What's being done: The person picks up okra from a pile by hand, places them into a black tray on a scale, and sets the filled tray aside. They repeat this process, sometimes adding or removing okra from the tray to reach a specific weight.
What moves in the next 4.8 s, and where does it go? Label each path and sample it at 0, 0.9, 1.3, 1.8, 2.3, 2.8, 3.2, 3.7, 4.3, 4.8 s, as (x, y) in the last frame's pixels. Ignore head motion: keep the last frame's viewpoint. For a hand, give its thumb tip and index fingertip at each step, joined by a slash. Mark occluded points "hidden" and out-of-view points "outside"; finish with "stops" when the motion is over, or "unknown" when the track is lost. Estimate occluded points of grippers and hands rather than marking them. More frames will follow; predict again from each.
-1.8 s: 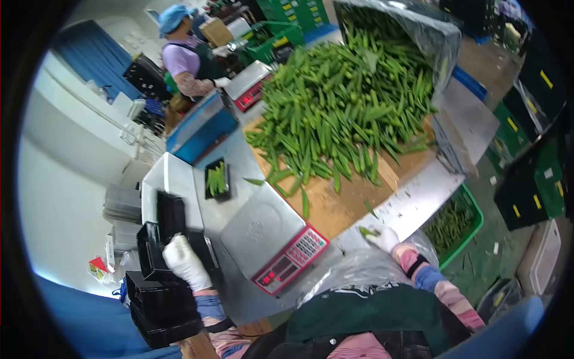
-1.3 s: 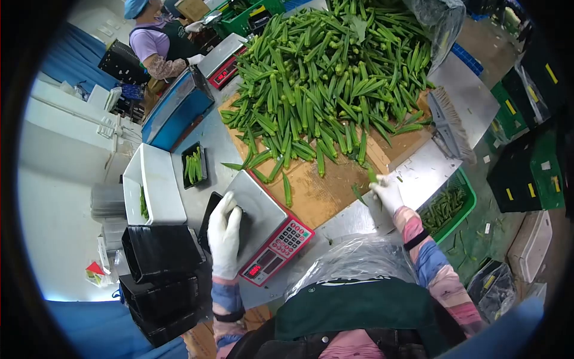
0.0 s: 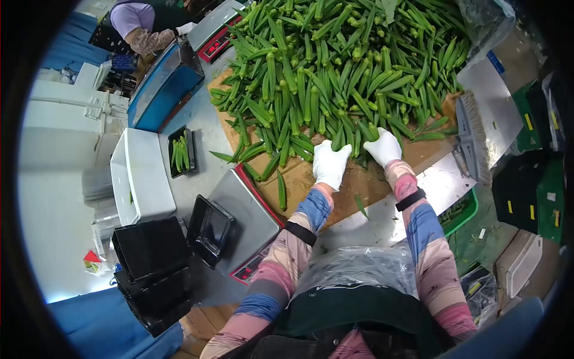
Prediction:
bunch of green okra: (339, 140) (343, 157) (352, 172) (392, 206) (310, 158) (313, 163) (229, 142) (284, 144) (295, 177) (362, 200)
handful of green okra: (370, 133) (374, 145) (386, 168) (455, 224) (437, 175) (429, 180) (455, 173) (427, 141) (400, 128) (380, 202)
left hand: (346, 148)/(336, 147) (351, 148)/(354, 141) (366, 173)/(370, 166) (405, 222)/(410, 212) (322, 155)/(329, 144) (322, 166)/(326, 153) (244, 143)/(243, 139) (291, 150)/(279, 143) (288, 189)/(288, 184) (357, 212)/(362, 187)
right hand: (367, 145)/(373, 134) (366, 142)/(359, 136) (379, 166)/(373, 159) (443, 232)/(444, 223) (426, 180)/(426, 175) (426, 183)/(418, 173) (448, 183)/(452, 172) (427, 152)/(432, 139) (402, 136)/(404, 123) (382, 201)/(374, 192)

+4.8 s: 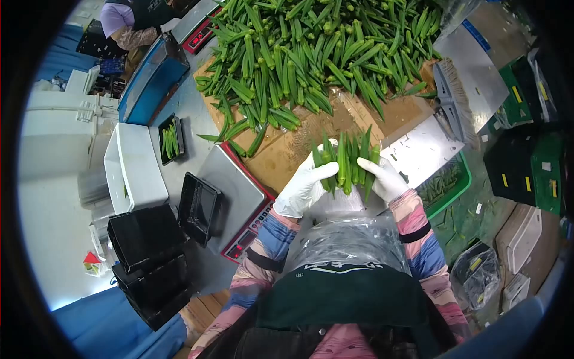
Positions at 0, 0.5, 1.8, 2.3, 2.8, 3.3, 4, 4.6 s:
bunch of green okra: (343, 162) (284, 184) (191, 216) stops
green okra pod: hidden hidden hidden hidden hidden (326, 98) (227, 177) (203, 207)
left hand: (335, 165)/(339, 144) (290, 195)/(261, 156) (179, 243)/(176, 239) (180, 218)/(184, 219) (176, 252)/(173, 249) (175, 237)/(186, 222) (176, 243)/(186, 227) (183, 244)/(193, 230)
right hand: (362, 158)/(354, 152) (297, 170)/(270, 173) (467, 181)/(466, 178) (399, 149)/(399, 140) (332, 112)/(335, 101) (319, 109)/(325, 100) (218, 191)/(213, 182) (247, 198)/(240, 189)

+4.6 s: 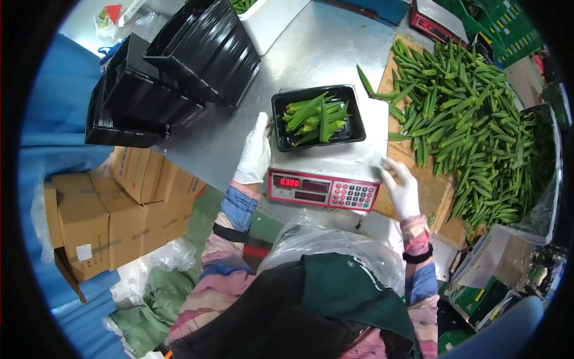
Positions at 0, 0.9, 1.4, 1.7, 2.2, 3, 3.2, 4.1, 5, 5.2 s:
black plastic tray: (317, 118) (317, 118) (317, 118) (349, 79) (332, 32) outside stops
black plastic tray: hidden hidden hidden hidden hidden (154, 5) outside (334, 123) stops
bunch of green okra: (315, 118) (315, 118) (315, 118) (351, 80) (336, 30) outside stops
green okra pod: (323, 120) (332, 112) (353, 148) (367, 99) hidden hidden hidden hidden hidden hidden
left hand: (259, 115)/(274, 115) (334, 133)/(339, 113) (299, 137)/(294, 139) (312, 79)/(313, 83) (316, 37)/(315, 37) (163, 18)/(164, 16) (257, 29)/(255, 21) (479, 182)/(489, 161) (455, 204)/(468, 183) (452, 214)/(459, 187)
right hand: (383, 174)/(384, 161) (397, 217)/(396, 211) (398, 218)/(398, 213) (403, 218)/(402, 213) (402, 222)/(402, 219) (405, 231)/(405, 227) (409, 232)/(408, 229) (478, 191)/(490, 195) (453, 200)/(463, 194) (449, 205)/(455, 196)

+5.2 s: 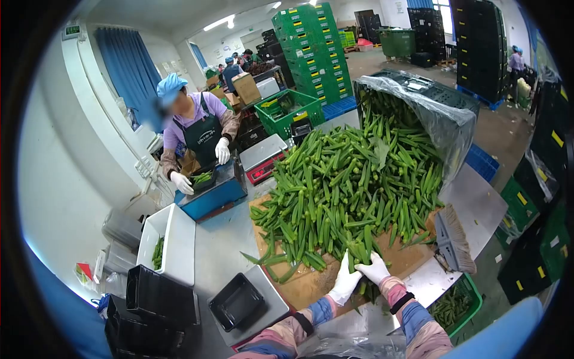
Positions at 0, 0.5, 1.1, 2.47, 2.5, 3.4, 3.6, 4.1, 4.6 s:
bunch of green okra: hidden hidden hidden (333, 328) (333, 328) (334, 325) (309, 318) (331, 308) (315, 285)
handful of green okra: hidden hidden hidden hidden hidden (344, 289) (349, 283) (364, 286) (376, 290)
left hand: (364, 268)/(350, 249) (331, 304)/(317, 287) (352, 315)/(351, 291) (304, 295)/(308, 295) (304, 296)/(307, 296) (332, 329)/(335, 321) (311, 313)/(315, 306) (333, 315)/(327, 303) (320, 294)/(313, 290)
right hand: (356, 266)/(361, 253) (367, 288)/(372, 274) (356, 304)/(357, 285) (352, 285)/(357, 274) (350, 283)/(356, 272) (344, 295)/(348, 284) (354, 289)/(356, 281) (372, 290)/(370, 279) (374, 298)/(382, 287)

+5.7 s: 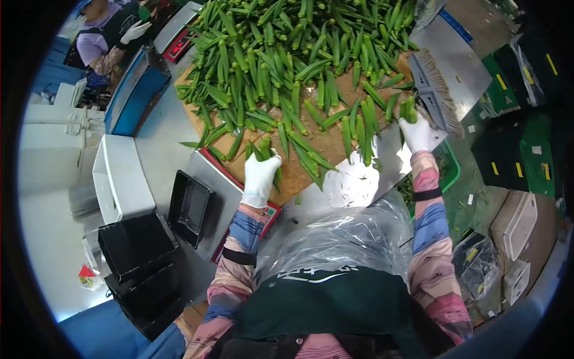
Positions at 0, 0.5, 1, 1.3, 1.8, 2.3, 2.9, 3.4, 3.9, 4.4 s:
black plastic tray: (190, 208) (190, 208) (190, 208) (190, 208) (190, 208) (190, 208) (190, 208) (190, 208) (207, 196) (206, 198)
bunch of green okra: (263, 154) (277, 130) (257, 155) (295, 166) (298, 186) (198, 211) stops
handful of green okra: (408, 110) (393, 95) (385, 89) (341, 150) (303, 185) hidden hidden hidden hidden hidden
green okra pod: hidden hidden hidden hidden hidden hidden hidden (299, 174) (321, 162) (199, 210)
left hand: (278, 156)/(275, 152) (286, 137)/(274, 131) (256, 151)/(268, 133) (302, 162)/(311, 149) (284, 185)/(308, 170) (169, 215)/(207, 171) (157, 217)/(149, 204) (164, 240)/(162, 233) (191, 227)/(182, 218) (198, 228)/(202, 226)
right hand: (400, 118)/(406, 110) (392, 111)/(400, 100) (382, 104)/(391, 91) (339, 158)/(333, 148) (300, 217)/(309, 166) (340, 184)/(332, 173) (333, 182)/(326, 176) (334, 183)/(328, 178) (328, 170)/(331, 159) (229, 209)/(215, 194)

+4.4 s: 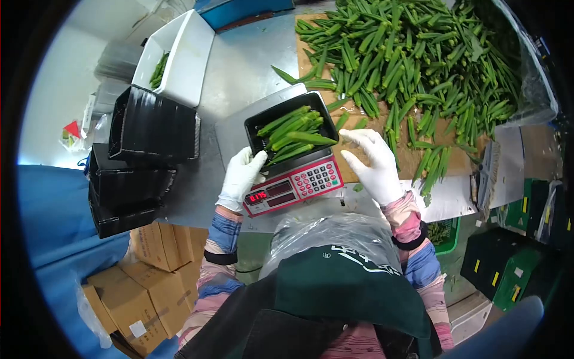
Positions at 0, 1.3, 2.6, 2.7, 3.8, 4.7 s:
black plastic tray: (291, 132) (294, 131) (294, 131) (294, 131) (246, 63) (239, 53)
bunch of green okra: (291, 133) (291, 133) (291, 133) (291, 133) (247, 64) (240, 54)
green okra pod: hidden (386, 174) (274, 124) (282, 134) hidden hidden
left hand: (265, 153)/(266, 154) (267, 154)/(263, 158) (288, 129)/(277, 111) (269, 134)/(260, 120) (230, 74)/(232, 78) (109, 125)/(108, 125)
right hand: (346, 157)/(346, 136) (383, 184)/(396, 174) (385, 211)/(379, 213) (393, 204)/(386, 206) (398, 195)/(393, 190) (392, 191)/(395, 185)

